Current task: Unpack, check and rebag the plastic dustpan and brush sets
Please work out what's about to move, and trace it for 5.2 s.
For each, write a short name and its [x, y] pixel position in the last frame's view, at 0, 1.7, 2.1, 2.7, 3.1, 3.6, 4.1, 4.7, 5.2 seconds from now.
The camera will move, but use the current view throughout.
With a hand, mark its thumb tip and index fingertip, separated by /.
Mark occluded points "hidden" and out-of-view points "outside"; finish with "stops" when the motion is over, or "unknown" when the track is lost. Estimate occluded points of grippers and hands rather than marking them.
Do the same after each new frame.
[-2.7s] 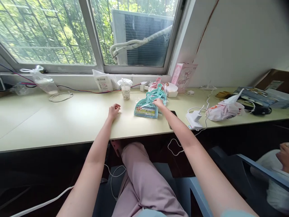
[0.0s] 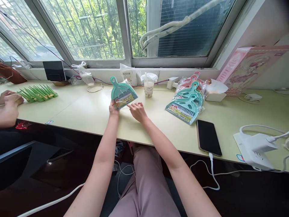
teal plastic dustpan: [123, 94] [126, 106] [133, 97] [125, 93] [135, 100] [122, 95] [131, 111] [127, 104] [134, 108]
small teal hand brush: [122, 93] [126, 105] [133, 96] [126, 94] [138, 97] [144, 98] [153, 116] [149, 110] [134, 108]
colorful paper label card: [125, 100] [129, 108] [132, 99] [138, 110] [136, 111] [136, 111] [136, 111] [136, 111] hidden
clear plastic packaging bag: [123, 94] hidden [103, 102] stops
right hand: [131, 108]/[127, 107] [134, 106]/[136, 105] [139, 101]/[141, 101] [147, 106]/[148, 96] [137, 100]/[138, 100] [145, 92]/[146, 96] [151, 108]/[154, 108] [151, 100]/[151, 100] [142, 98]/[143, 96]

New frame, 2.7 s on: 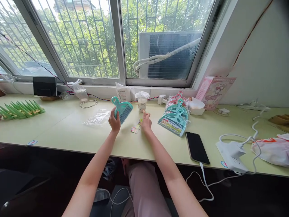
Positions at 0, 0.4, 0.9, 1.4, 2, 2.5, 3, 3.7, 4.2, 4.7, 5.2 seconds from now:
teal plastic dustpan: [122, 110] [131, 116] [119, 111] [127, 126] [122, 119] [131, 123] [131, 125] [123, 113] [118, 112] [118, 111] [128, 113]
small teal hand brush: [123, 110] [134, 113] [140, 115] [148, 130] [144, 124] [131, 123] [131, 125] [124, 113] [118, 112] [119, 111] [128, 112]
colorful paper label card: [137, 126] [139, 128] [139, 128] [139, 128] [139, 128] hidden hidden [143, 125] [138, 128] [147, 120] [139, 119]
left hand: [117, 112]/[115, 108] [132, 120]/[130, 115] [107, 112]/[110, 111] [118, 116]/[120, 120] [115, 114]/[114, 114] [130, 118]/[129, 117] [129, 117]/[129, 117] [119, 113]/[118, 113] [119, 114]/[116, 111] [120, 115]/[115, 110] [128, 117]/[124, 110]
right hand: [142, 121]/[143, 112] [133, 116]/[134, 116] [141, 109]/[141, 112] [146, 123]/[148, 123] [146, 115]/[145, 115] [138, 114]/[139, 112] [134, 116]/[135, 119] [140, 122]/[142, 120] [138, 131]/[138, 126] [142, 115]/[143, 111] [131, 119]/[133, 122]

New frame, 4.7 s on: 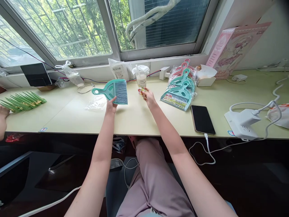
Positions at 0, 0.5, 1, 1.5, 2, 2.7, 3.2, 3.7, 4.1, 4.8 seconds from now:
teal plastic dustpan: [115, 92] [125, 93] [128, 94] [129, 95] [131, 97] [131, 100] [131, 97] [131, 94] [131, 91] [134, 88]
small teal hand brush: [115, 92] [125, 91] [127, 92] [128, 94] [130, 96] [130, 100] [130, 97] [130, 93] [130, 90] [133, 87]
colorful paper label card: [143, 93] [132, 95] [134, 95] [134, 97] [135, 99] [135, 101] [135, 99] [135, 96] [134, 94] [137, 91]
clear plastic packaging bag: [97, 103] [97, 103] [97, 103] [97, 103] [105, 99] [109, 99] [114, 91] [117, 87] [120, 83] [127, 76]
left hand: [118, 96]/[111, 91] [126, 97]/[121, 90] [128, 100]/[123, 92] [127, 97]/[127, 94] [117, 102]/[117, 103] [113, 101]/[114, 103] [119, 97]/[121, 97] [121, 94]/[113, 89] [121, 92]/[125, 90] [131, 97]/[125, 91]
right hand: [141, 93]/[142, 89] [130, 99]/[133, 102] [131, 100]/[136, 100] [134, 97]/[135, 96] [136, 98]/[137, 98] [135, 100]/[137, 99] unknown

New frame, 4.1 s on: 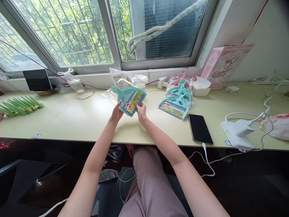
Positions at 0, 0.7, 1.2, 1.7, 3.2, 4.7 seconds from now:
teal plastic dustpan: [131, 99] [133, 96] [135, 95] [135, 96] [133, 97] [122, 101]
small teal hand brush: [130, 98] [132, 94] [134, 94] [134, 95] [132, 95] [122, 100]
colorful paper label card: [134, 102] [137, 100] [139, 99] [138, 100] [137, 101] [124, 104]
clear plastic packaging bag: [121, 92] [128, 85] [129, 86] [129, 87] [132, 93] [123, 102]
left hand: [120, 99]/[125, 97] [131, 105]/[125, 98] [132, 107]/[125, 97] [131, 104]/[127, 98] [131, 104]/[132, 101] [118, 108]/[119, 105]
right hand: [133, 101]/[135, 101] [138, 100]/[137, 102] [135, 102]/[138, 100] [135, 101]/[138, 99] [137, 100]/[139, 98] [142, 101]/[138, 99]

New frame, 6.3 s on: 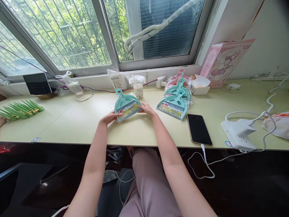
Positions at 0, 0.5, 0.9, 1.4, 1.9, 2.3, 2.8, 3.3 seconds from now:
teal plastic dustpan: [127, 105] [133, 99] [128, 101] [127, 100] [123, 101] [101, 105] [104, 105] [104, 105]
small teal hand brush: [126, 104] [132, 98] [128, 100] [127, 99] [123, 100] [101, 104] stops
colorful paper label card: [129, 110] [133, 104] [129, 107] [128, 106] [124, 107] [104, 108] stops
clear plastic packaging bag: [127, 105] [132, 99] [128, 101] [127, 100] [123, 101] [101, 105] [104, 105] [104, 105]
bagged teal dustpan and brush set: [173, 105] [173, 105] [173, 105] [173, 105] [173, 105] [173, 105] [170, 103] [161, 105]
left hand: [123, 114]/[123, 111] [124, 115]/[126, 104] [124, 105]/[122, 107] [121, 104]/[120, 107] [118, 104]/[117, 106] [96, 110]/[95, 112] [98, 106]/[84, 106] [102, 107]/[98, 101]
right hand: [136, 105]/[136, 103] [143, 102]/[142, 103] [137, 106]/[136, 106] [134, 103]/[135, 105] [132, 103]/[134, 108] [158, 94]/[155, 92] [179, 103]/[187, 95] [173, 104]/[180, 98]

